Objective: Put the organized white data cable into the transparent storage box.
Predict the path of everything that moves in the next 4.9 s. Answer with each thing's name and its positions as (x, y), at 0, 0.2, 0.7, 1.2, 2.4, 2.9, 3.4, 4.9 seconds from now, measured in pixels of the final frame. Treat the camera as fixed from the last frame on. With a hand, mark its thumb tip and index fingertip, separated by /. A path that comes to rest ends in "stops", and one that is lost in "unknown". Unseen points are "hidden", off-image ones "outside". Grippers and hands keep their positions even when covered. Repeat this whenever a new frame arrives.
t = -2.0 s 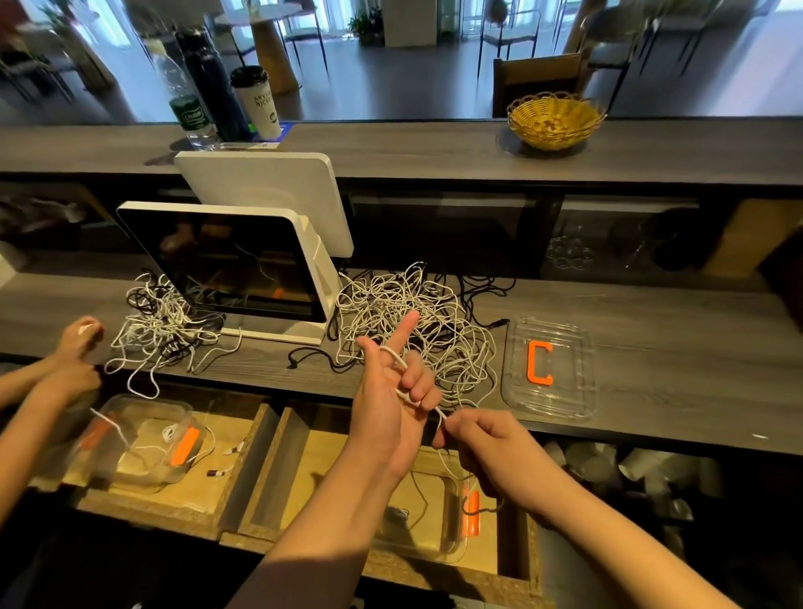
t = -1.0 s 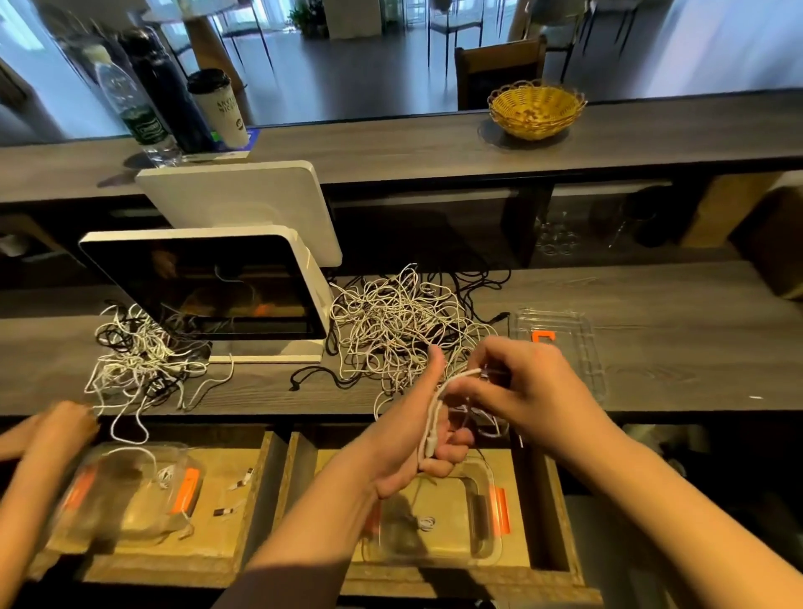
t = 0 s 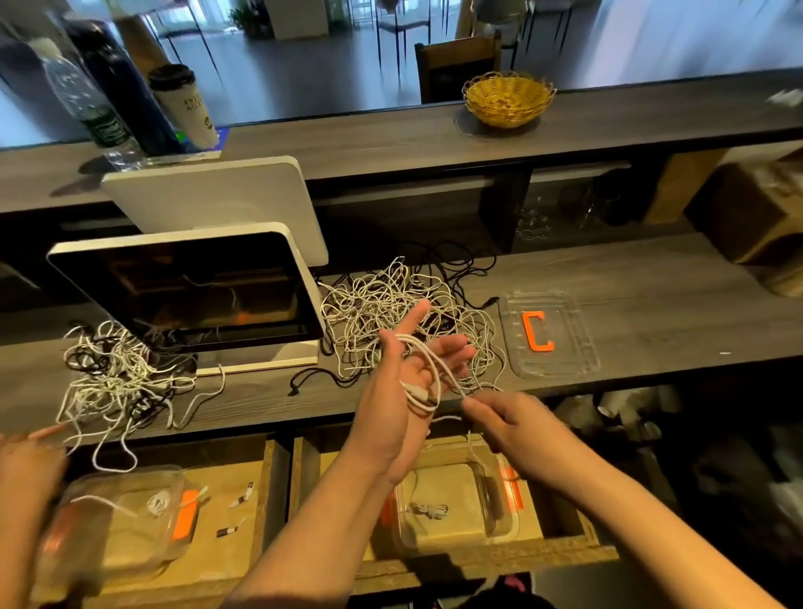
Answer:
white data cable: (424, 374) (398, 375) (405, 382) (450, 401) (449, 380) (395, 363) (416, 407) (382, 329)
left hand: (391, 325)/(432, 304) (363, 327)/(404, 305) (385, 331)/(420, 323) (457, 341)/(500, 385) (422, 337)/(459, 331) (356, 323)/(393, 305) (418, 323)/(444, 326) (367, 298)/(402, 296)
right hand: (460, 401)/(468, 431) (428, 417)/(435, 445) (407, 445)/(421, 465) (452, 377)/(456, 379) (504, 371)/(510, 386) (453, 405)/(456, 423) (417, 423)/(424, 438) (461, 309)/(462, 316)

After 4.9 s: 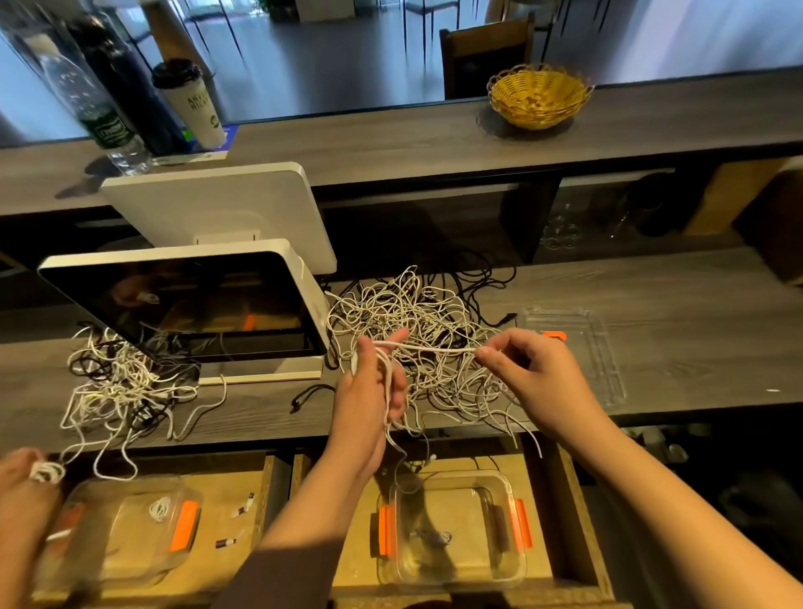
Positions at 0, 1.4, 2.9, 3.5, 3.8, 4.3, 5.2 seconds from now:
white data cable: (385, 370) (454, 419) (414, 403) (396, 403) (427, 408) (464, 496) (437, 439)
left hand: (370, 337)/(410, 331) (445, 365)/(504, 409) (375, 355)/(423, 343) (366, 349)/(413, 338) (448, 370)/(481, 387) (492, 438)/(496, 496) (411, 383)/(461, 375)
right hand: (476, 352)/(477, 359) (447, 436)/(450, 428) (481, 432)/(474, 447) (436, 468)/(436, 482) (435, 471)/(438, 486) (474, 451)/(491, 442) (481, 450)/(484, 475)

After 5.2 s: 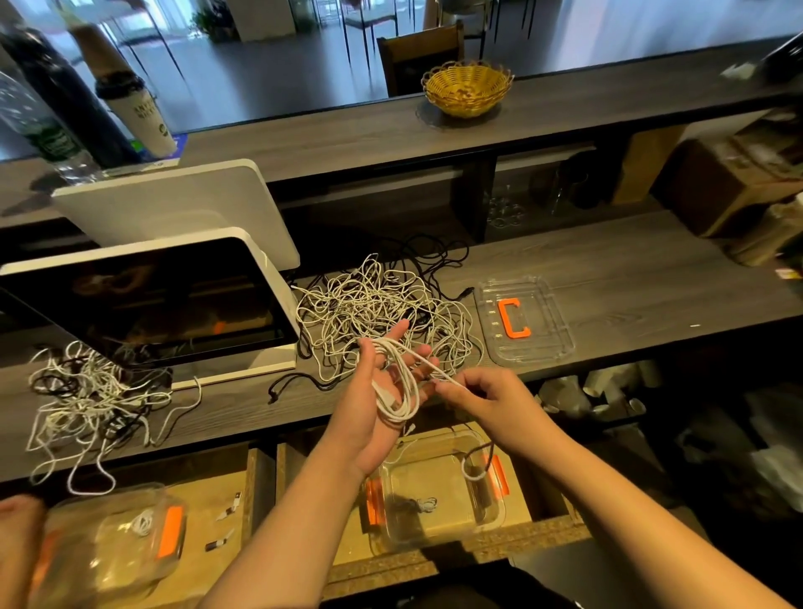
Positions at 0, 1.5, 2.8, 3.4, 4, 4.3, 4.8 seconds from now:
white data cable: (398, 379) (402, 373) (475, 391) (505, 383) (463, 362) (485, 379) (511, 364)
left hand: (369, 333)/(413, 322) (382, 322)/(419, 317) (455, 334)/(461, 363) (487, 334)/(472, 393) (429, 326)/(435, 385) (465, 335)/(467, 391) (500, 327)/(514, 380)
right hand: (437, 382)/(443, 405) (427, 354)/(413, 373) (472, 390)/(494, 415) (511, 334)/(495, 361) (473, 402)/(487, 426) (484, 356)/(486, 368) (490, 341)/(492, 348)

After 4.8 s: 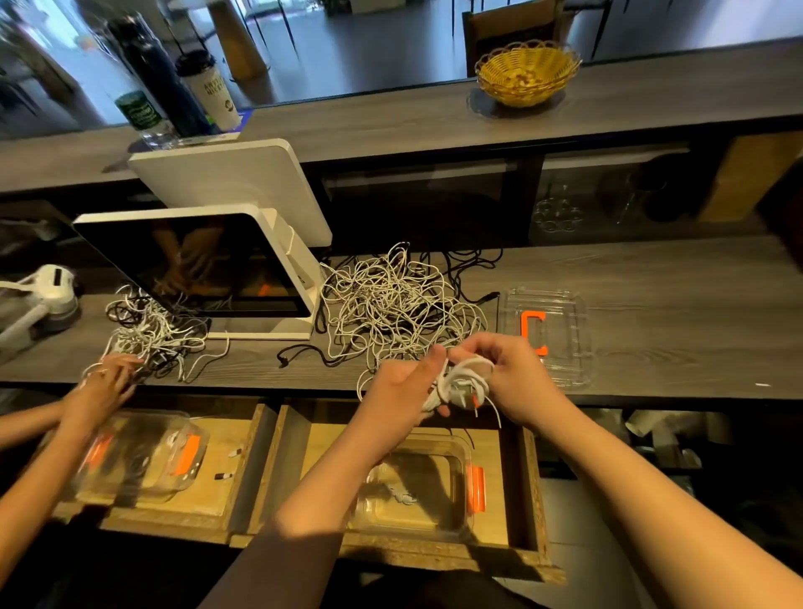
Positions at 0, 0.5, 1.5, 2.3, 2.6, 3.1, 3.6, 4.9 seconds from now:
white data cable: (457, 383) (408, 339) (457, 392) (404, 337) (400, 341) (457, 401) (425, 320) (485, 355)
left hand: (440, 343)/(454, 400) (399, 347)/(422, 354) (451, 401)/(456, 399) (396, 342)/(403, 345) (392, 344)/(389, 344) (453, 402)/(460, 395) (412, 341)/(420, 325) (491, 355)/(493, 353)
right hand: (449, 354)/(448, 362) (430, 366)/(441, 392) (444, 364)/(446, 361) (425, 386)/(430, 406) (428, 377)/(406, 358) (447, 349)/(443, 356) (460, 335)/(457, 335) (492, 320)/(485, 352)

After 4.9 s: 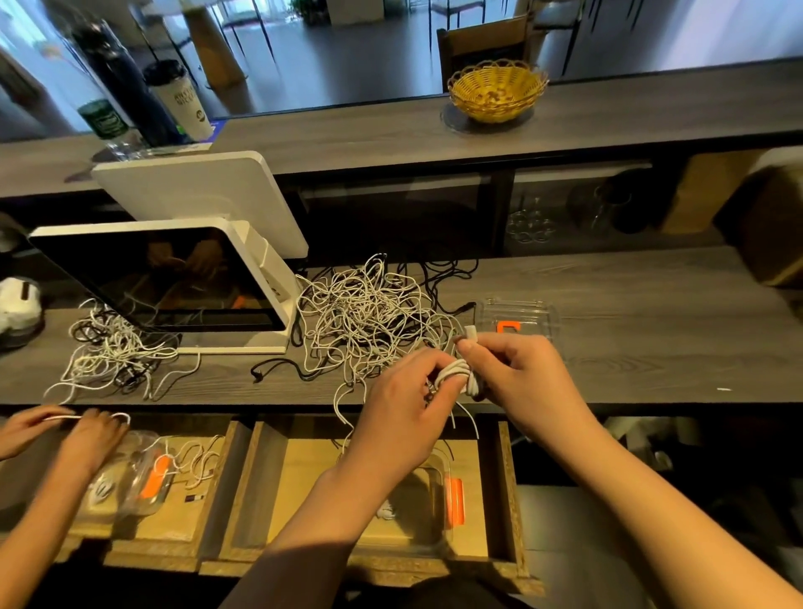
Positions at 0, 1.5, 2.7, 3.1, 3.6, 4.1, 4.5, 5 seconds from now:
white data cable: (457, 373) (444, 364) (457, 365) (461, 365) (473, 371) (479, 382) (476, 376) (477, 389)
left hand: (462, 372)/(465, 371) (425, 368)/(416, 353) (441, 374)/(442, 363) (446, 368)/(446, 355) (445, 359)/(448, 387) (446, 380)/(451, 396) (442, 364)/(442, 388) (435, 373)/(435, 393)
right hand: (462, 338)/(457, 370) (422, 371)/(422, 347) (451, 370)/(448, 357) (451, 366)/(449, 371) (456, 376)/(457, 368) (454, 394)/(456, 374) (467, 366)/(454, 371) (472, 375)/(466, 379)

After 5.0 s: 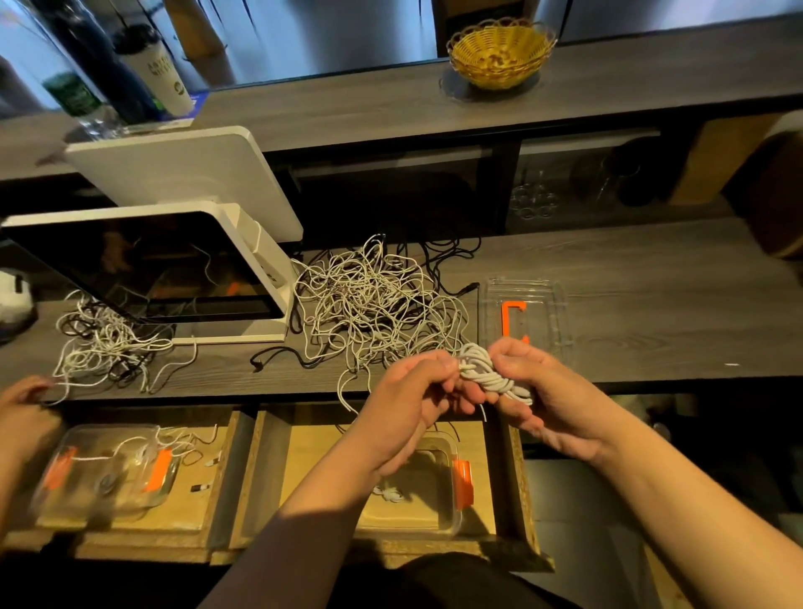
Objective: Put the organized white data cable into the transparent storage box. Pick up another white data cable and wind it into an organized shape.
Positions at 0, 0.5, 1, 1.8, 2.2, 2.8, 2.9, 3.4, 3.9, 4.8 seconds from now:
white data cable: (489, 374) (499, 383) (433, 408) (435, 462) (436, 485) stops
white data cable: hidden hidden hidden (344, 442) (358, 425) (350, 383) (349, 381) (343, 371) (335, 338) (302, 231)
left hand: (454, 364)/(454, 386) (458, 371)/(452, 395) (409, 413)/(411, 403) (350, 469)/(347, 477) (345, 425)/(351, 431) (343, 381)/(342, 378) (342, 383)/(342, 388) (326, 371)/(335, 363) (323, 327)/(335, 333) (176, 209)/(169, 225)
right hand: (496, 367)/(487, 371) (485, 369)/(467, 379) (430, 409)/(429, 401) (391, 483)/(398, 465) (379, 433)/(388, 437) (356, 380)/(365, 381) (352, 380)/(359, 383) (353, 360)/(350, 367) (340, 344)/(355, 313) (390, 244)/(383, 250)

